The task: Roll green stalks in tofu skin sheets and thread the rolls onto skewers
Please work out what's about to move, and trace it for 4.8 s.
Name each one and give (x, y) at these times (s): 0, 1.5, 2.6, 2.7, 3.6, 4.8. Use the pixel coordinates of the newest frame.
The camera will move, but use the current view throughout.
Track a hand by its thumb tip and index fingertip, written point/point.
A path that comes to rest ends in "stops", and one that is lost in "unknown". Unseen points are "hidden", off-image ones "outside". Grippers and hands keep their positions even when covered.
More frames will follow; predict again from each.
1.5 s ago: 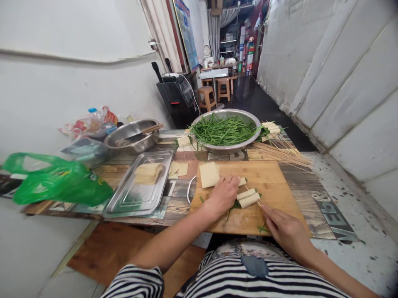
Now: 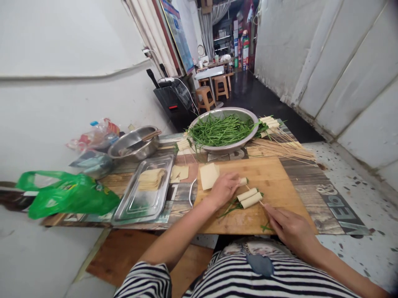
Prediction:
tofu skin sheet rolled around greens: (241, 181) (241, 180) (250, 168) (258, 164) (257, 167) (257, 167)
bamboo skewer with tofu rolls: (251, 199) (247, 195) (255, 175) (263, 170) (266, 172) (266, 172)
tofu skin sheet: (209, 175) (209, 175) (209, 175) (209, 175) (209, 173) (232, 196)
left hand: (241, 183)/(243, 183) (243, 180)/(241, 189) (255, 181)/(250, 173) (262, 176)/(256, 168) (210, 213)/(215, 205) (206, 208)/(210, 198)
right hand: (273, 216)/(263, 207) (265, 210)/(256, 206) (272, 186)/(263, 181) (279, 181)/(270, 177) (210, 182)/(212, 188) (230, 124)/(231, 124)

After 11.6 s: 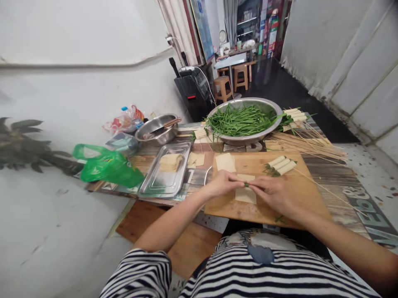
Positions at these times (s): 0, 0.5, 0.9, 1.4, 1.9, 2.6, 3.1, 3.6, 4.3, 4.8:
tofu skin sheet: (246, 190) (246, 190) (246, 186) (246, 184) (246, 183) (245, 182) (244, 182) stops
small bunch of green stalks: (246, 184) (248, 193) (248, 194) (248, 191) hidden hidden hidden hidden hidden hidden
left hand: (246, 185)/(246, 184) (244, 194)/(246, 196) (245, 206)/(246, 195) (246, 193)/(247, 194) (242, 190)/(248, 191) (245, 192)/(245, 191) (243, 188)/(244, 189) (241, 190)/(242, 188) (239, 189)/(244, 186) (243, 183)/(244, 180)
right hand: (251, 186)/(245, 187) (256, 201)/(250, 200) (253, 202)/(254, 203) (251, 192)/(252, 198) (253, 187)/(254, 195) (248, 192)/(250, 196) (249, 189)/(252, 194) (247, 185)/(251, 191) (248, 184)/(252, 191) (246, 179)/(248, 182)

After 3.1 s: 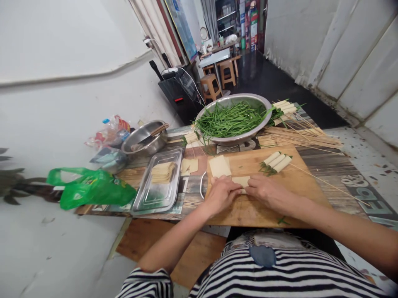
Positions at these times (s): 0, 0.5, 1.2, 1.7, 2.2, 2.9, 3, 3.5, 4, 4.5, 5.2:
tofu skin sheet rolled around greens: (271, 158) (271, 158) (271, 158) (271, 158) (271, 159) (272, 177) (266, 184) (251, 183) stops
bamboo skewer with tofu rolls: (282, 163) (282, 163) (282, 163) (282, 163) (281, 164) (283, 185) (277, 190) (261, 189) (259, 188) (257, 187) (256, 185)
tofu skin sheet: (241, 184) (240, 184) (238, 182) (240, 181) (244, 177) (244, 173) (243, 173) (243, 173) (243, 173) (245, 174) (246, 174)
left hand: (241, 191)/(242, 192) (239, 194)/(240, 191) (237, 192)/(242, 188) (241, 185)/(241, 181) (241, 181)/(239, 184) (240, 179)/(240, 180) (241, 178)/(239, 180) (241, 177)/(239, 179) (240, 177)/(240, 180) (242, 176)/(241, 184) (258, 193)/(243, 178)
right hand: (247, 191)/(250, 196) (244, 188)/(250, 193) (245, 186)/(251, 192) (243, 181)/(245, 183) (289, 170)/(288, 171) (299, 188)/(292, 187) (294, 194)/(286, 193) (276, 193)/(273, 195) (276, 190)/(275, 197) (277, 191)/(270, 195) (274, 194)/(274, 195)

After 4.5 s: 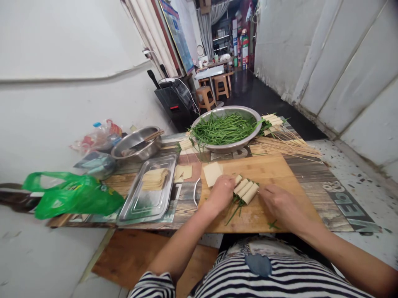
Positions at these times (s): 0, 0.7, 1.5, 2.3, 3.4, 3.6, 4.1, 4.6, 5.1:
tofu skin sheet rolled around greens: (241, 186) (243, 187) (257, 168) stops
bamboo skewer with tofu rolls: (249, 192) (248, 190) (263, 171) stops
tofu skin sheet: (238, 180) (239, 181) (253, 164) stops
bare bamboo skewer: hidden hidden hidden (297, 185) (290, 190) (289, 191) (286, 188) (283, 187) (279, 185)
left hand: (235, 182)/(234, 191) (250, 199)/(235, 184) (261, 178)/(248, 161) (258, 178)/(254, 171) (259, 180)/(255, 174) stops

